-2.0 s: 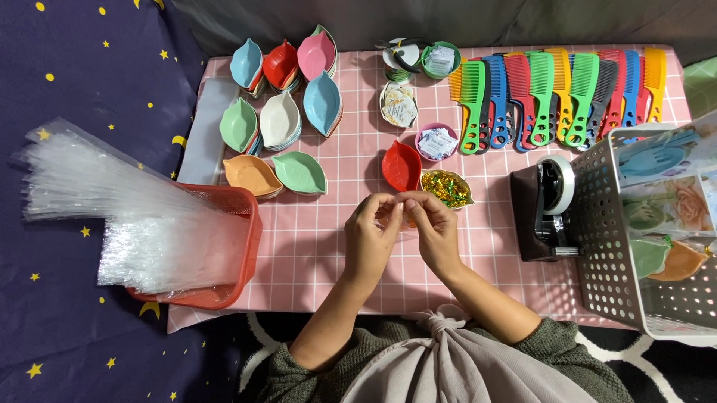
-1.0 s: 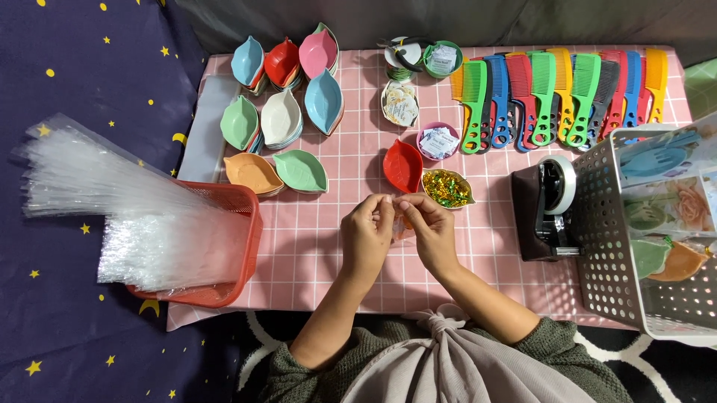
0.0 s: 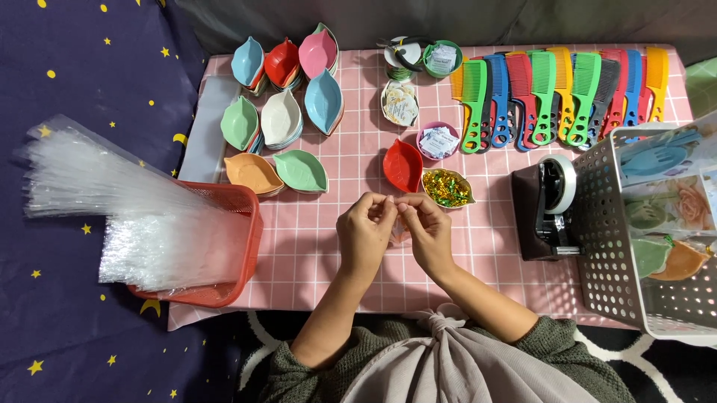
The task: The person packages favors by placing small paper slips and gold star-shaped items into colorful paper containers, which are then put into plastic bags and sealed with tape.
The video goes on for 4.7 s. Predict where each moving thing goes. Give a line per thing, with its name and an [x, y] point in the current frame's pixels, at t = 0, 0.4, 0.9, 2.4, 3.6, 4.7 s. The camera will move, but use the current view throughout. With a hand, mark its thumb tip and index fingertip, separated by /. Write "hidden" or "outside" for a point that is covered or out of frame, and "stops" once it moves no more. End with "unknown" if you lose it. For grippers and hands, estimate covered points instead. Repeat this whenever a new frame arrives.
gold twist tie: hidden hidden hidden hidden [457, 182] [426, 208]
left hand: [389, 200]/[389, 209] [396, 205]/[392, 205] [382, 198]/[383, 204] [388, 204]/[397, 200] [375, 202]/[382, 201] [426, 220]/[428, 217]
right hand: [401, 204]/[394, 202] [398, 203]/[391, 202] [399, 212]/[395, 206] [458, 178]/[461, 172] [460, 184]/[456, 182] [432, 208]/[425, 206]

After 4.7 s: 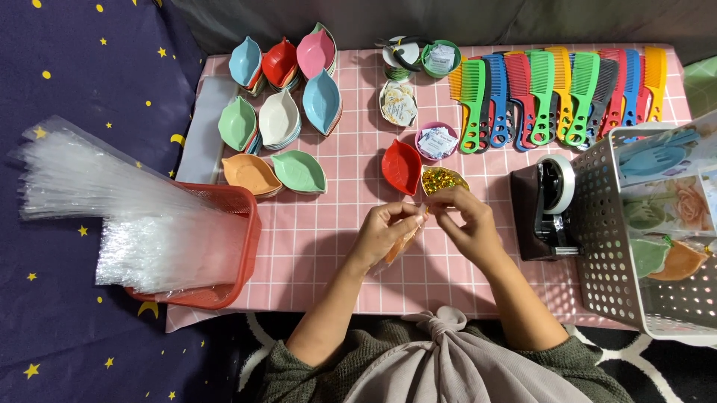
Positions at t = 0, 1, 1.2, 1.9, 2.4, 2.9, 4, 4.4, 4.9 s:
gold twist tie: [425, 208] [429, 230] [421, 234] [413, 226] [407, 221] [405, 220] [401, 223] [403, 218] [394, 215]
left hand: [425, 221]/[427, 217] [408, 235]/[411, 229] [413, 232]/[415, 229] [409, 229]/[410, 220] [405, 223]/[408, 218] [400, 222]/[404, 216] [395, 222]/[399, 223] [397, 217]/[401, 216] [393, 215]/[396, 211]
right hand: [431, 209]/[424, 206] [443, 239]/[446, 238] [425, 248]/[426, 245] [414, 231]/[414, 230] [410, 225]/[407, 221] [409, 221]/[406, 218] [403, 220]/[402, 217] [406, 218]/[406, 216] [398, 223]/[398, 220]

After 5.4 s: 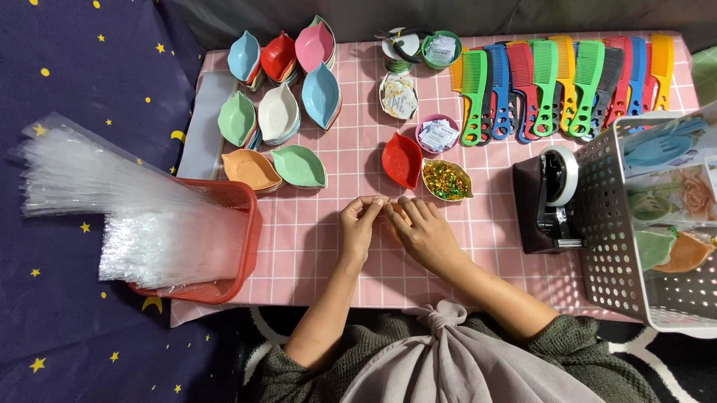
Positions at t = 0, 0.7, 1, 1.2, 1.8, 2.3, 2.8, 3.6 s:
left hand: [384, 200]/[387, 198] [374, 195]/[375, 191] stops
right hand: [396, 221]/[390, 212] [378, 261]/[376, 213] [377, 262]/[376, 213] [376, 262]/[375, 214] [376, 261]/[374, 214] [375, 261]/[374, 214] [376, 260]/[374, 214] [414, 240]/[396, 225]

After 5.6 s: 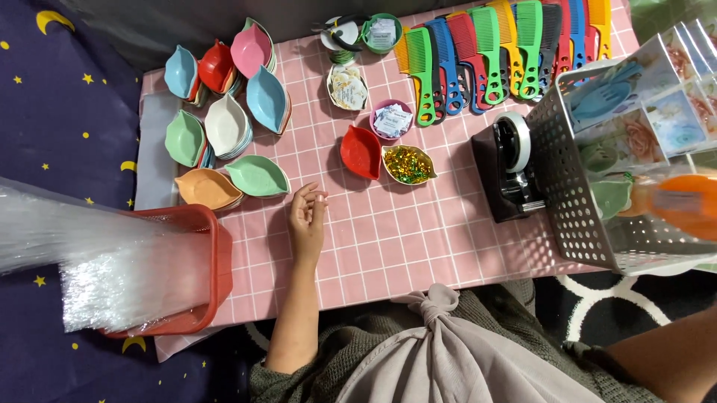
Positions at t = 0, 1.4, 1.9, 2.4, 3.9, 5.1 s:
red leaf-shaped dish: [361, 152] [361, 152] [361, 152] [361, 152] [356, 124] [346, 150]
clear plastic bag: hidden hidden [135, 289] [161, 267] [356, 199] [339, 202]
left hand: [319, 198]/[316, 184] [222, 257]/[215, 262] [160, 279]/[164, 276] [139, 294]/[138, 303] [344, 179]/[335, 154] [338, 174]/[320, 142]

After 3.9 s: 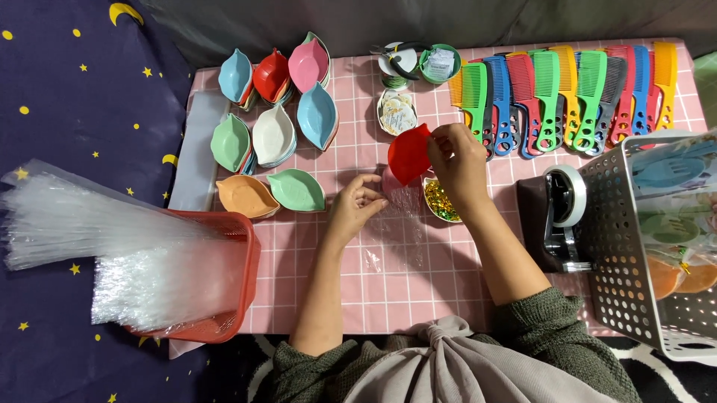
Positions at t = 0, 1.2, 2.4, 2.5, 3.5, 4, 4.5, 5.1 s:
red leaf-shaped dish: [409, 153] [395, 178] [392, 192] [390, 191] [390, 197] [405, 202] stops
clear plastic bag: [394, 226] [378, 229] [388, 216] [387, 215] [386, 218] [397, 222] stops
small white paper slip: hidden hidden hidden hidden [454, 148] [424, 166] [408, 193] [404, 203]
left hand: [386, 205]/[380, 178] [382, 200]/[368, 165] [378, 191]/[380, 179] [376, 190]/[378, 180] [372, 196]/[375, 187] [392, 202]/[393, 188] [395, 202]/[394, 191] [389, 198]/[390, 185]
right hand: [431, 140]/[435, 138] [414, 161]/[407, 145] [451, 139]/[442, 131] [457, 137]/[451, 130] [458, 152]/[458, 146] [435, 159]/[423, 155] [416, 183]/[410, 183] [417, 188]/[417, 178]

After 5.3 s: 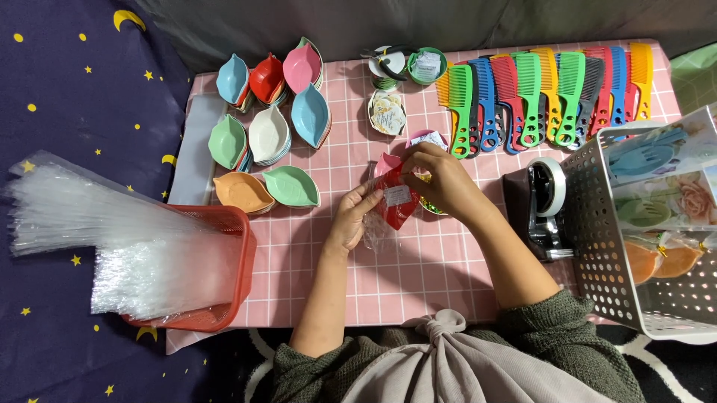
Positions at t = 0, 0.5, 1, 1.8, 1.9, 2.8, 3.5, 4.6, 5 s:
red leaf-shaped dish: [395, 200] [398, 222] [397, 219] [410, 203] [410, 202] [414, 225] [410, 230] [407, 227] [406, 235]
clear plastic bag: [389, 213] [395, 217] [394, 211] [405, 196] [404, 196] [410, 213] [407, 219] [405, 222] [404, 227]
small white paper slip: [397, 195] [398, 220] [396, 220] [410, 204] [410, 205] [412, 228] [407, 232] [402, 229] [401, 236]
left hand: [381, 192]/[384, 180] [390, 193]/[395, 180] [381, 190]/[386, 180] [378, 180]/[385, 170] [379, 181]/[386, 171] [389, 194]/[389, 193] [389, 195]/[387, 196] [388, 205]/[386, 202] [389, 203]/[392, 200]
right hand: [402, 179]/[403, 174] [404, 186]/[405, 183] [416, 173]/[418, 156] [417, 173]/[418, 171] [415, 176]/[419, 164] [410, 202]/[420, 199] [400, 203]/[407, 197] [397, 205]/[396, 189] [395, 208]/[391, 202]

